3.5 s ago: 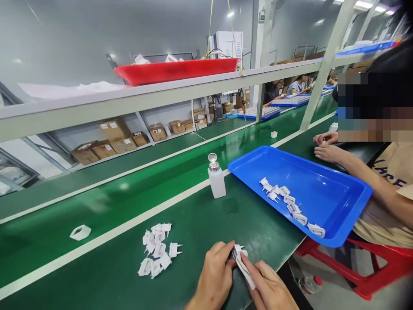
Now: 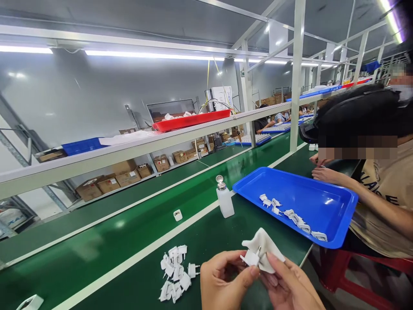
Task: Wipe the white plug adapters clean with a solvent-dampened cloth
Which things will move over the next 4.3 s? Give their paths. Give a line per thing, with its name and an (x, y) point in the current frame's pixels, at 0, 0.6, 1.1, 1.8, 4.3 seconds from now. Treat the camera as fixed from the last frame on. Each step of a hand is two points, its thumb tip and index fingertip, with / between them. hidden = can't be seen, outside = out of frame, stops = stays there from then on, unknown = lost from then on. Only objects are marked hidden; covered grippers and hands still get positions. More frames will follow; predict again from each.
white folded cloth: (267, 247) (277, 241) (274, 242) (271, 243) (256, 247)
white plug adapter: (252, 257) (253, 263) (258, 270) (254, 256) hidden
left hand: (259, 268)/(250, 258) (258, 273)/(249, 256) (268, 283)/(255, 259) (250, 254)/(260, 258) (186, 291)/(193, 270)
right hand: (267, 255)/(257, 254) (280, 261)/(269, 235) unknown

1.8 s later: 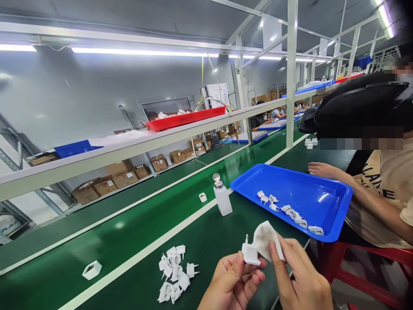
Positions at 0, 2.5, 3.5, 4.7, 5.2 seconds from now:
white folded cloth: (267, 239) (253, 243) (271, 243) hidden hidden
left hand: (246, 252)/(256, 255) (184, 291)/(191, 270) (210, 298)/(224, 266) unknown
right hand: (274, 248)/(266, 243) (252, 240)/(251, 247) (272, 235)/(269, 247) unknown

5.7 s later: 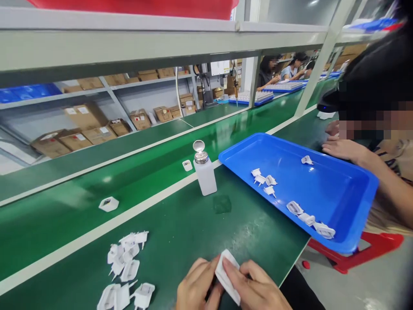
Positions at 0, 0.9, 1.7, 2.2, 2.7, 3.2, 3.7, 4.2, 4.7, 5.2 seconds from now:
white folded cloth: hidden (235, 282) (232, 283) (237, 262) (236, 278) (233, 269) (231, 273) (236, 269) (221, 301) (224, 285)
white plug adapter: hidden (212, 270) (220, 285) (213, 277) (212, 273) (216, 272) (216, 274) (217, 274) (220, 270) (212, 278)
left hand: (220, 277)/(228, 264) (219, 283)/(215, 267) (222, 288)/(229, 292) (211, 274)/(225, 288) (207, 269)/(221, 285) (215, 271)/(223, 283) (215, 272)/(224, 286) (218, 274)/(224, 286) (215, 276)/(225, 288) (222, 281)/(227, 293)

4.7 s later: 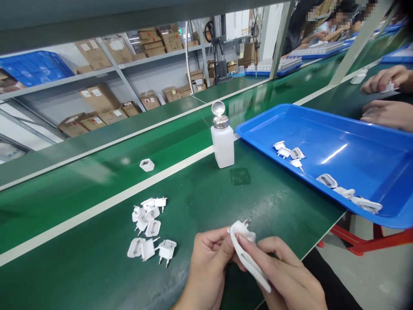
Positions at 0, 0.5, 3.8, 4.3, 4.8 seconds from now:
white folded cloth: (247, 256) (250, 241) outside outside outside
white plug adapter: (244, 229) (235, 235) hidden hidden hidden
left hand: (239, 233)/(249, 246) (247, 238)/(251, 250) outside/(382, 199) unknown
right hand: (259, 266)/(245, 238) (267, 257)/(255, 229) outside/(405, 167) outside/(397, 211) outside/(371, 184)

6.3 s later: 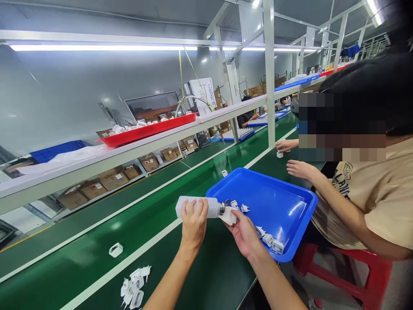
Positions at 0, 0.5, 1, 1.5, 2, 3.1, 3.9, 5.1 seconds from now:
white folded cloth: (228, 216) (228, 217) (229, 216) (229, 214) (225, 231) (224, 248) (231, 246) (217, 264)
white solvent bottle with metal cap: (199, 208) (198, 208) (199, 207) (200, 212) (186, 210) stops
left hand: (198, 212)/(207, 199) (198, 211)/(207, 200) (199, 211)/(208, 200) (197, 220)/(206, 205) (195, 207)/(184, 203) (154, 264)/(150, 272) (209, 266)/(208, 248) (210, 263)/(219, 262)
right hand: (232, 205)/(228, 205) (230, 206)/(227, 206) (231, 205)/(227, 205) (229, 206)/(226, 205) (228, 225)/(225, 225) (227, 245)/(227, 241) (230, 239)/(227, 248) (223, 277)/(211, 265)

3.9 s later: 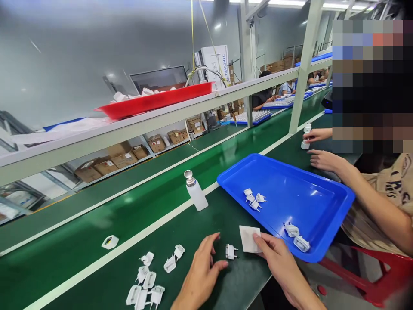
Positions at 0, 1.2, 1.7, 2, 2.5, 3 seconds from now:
white folded cloth: (250, 239) (233, 256) (265, 243) (256, 243) (245, 243) (242, 239)
white plug adapter: (230, 251) hidden (252, 245) (257, 245) (243, 249) (243, 248)
left hand: (223, 256)/(222, 238) (224, 252)/(234, 252) (256, 256)/(251, 238) (259, 256)/(254, 239) (245, 253)/(249, 252) (246, 254)/(248, 252)
right hand: (251, 233)/(245, 240) (240, 270)/(226, 255) (269, 243)/(258, 248) unknown

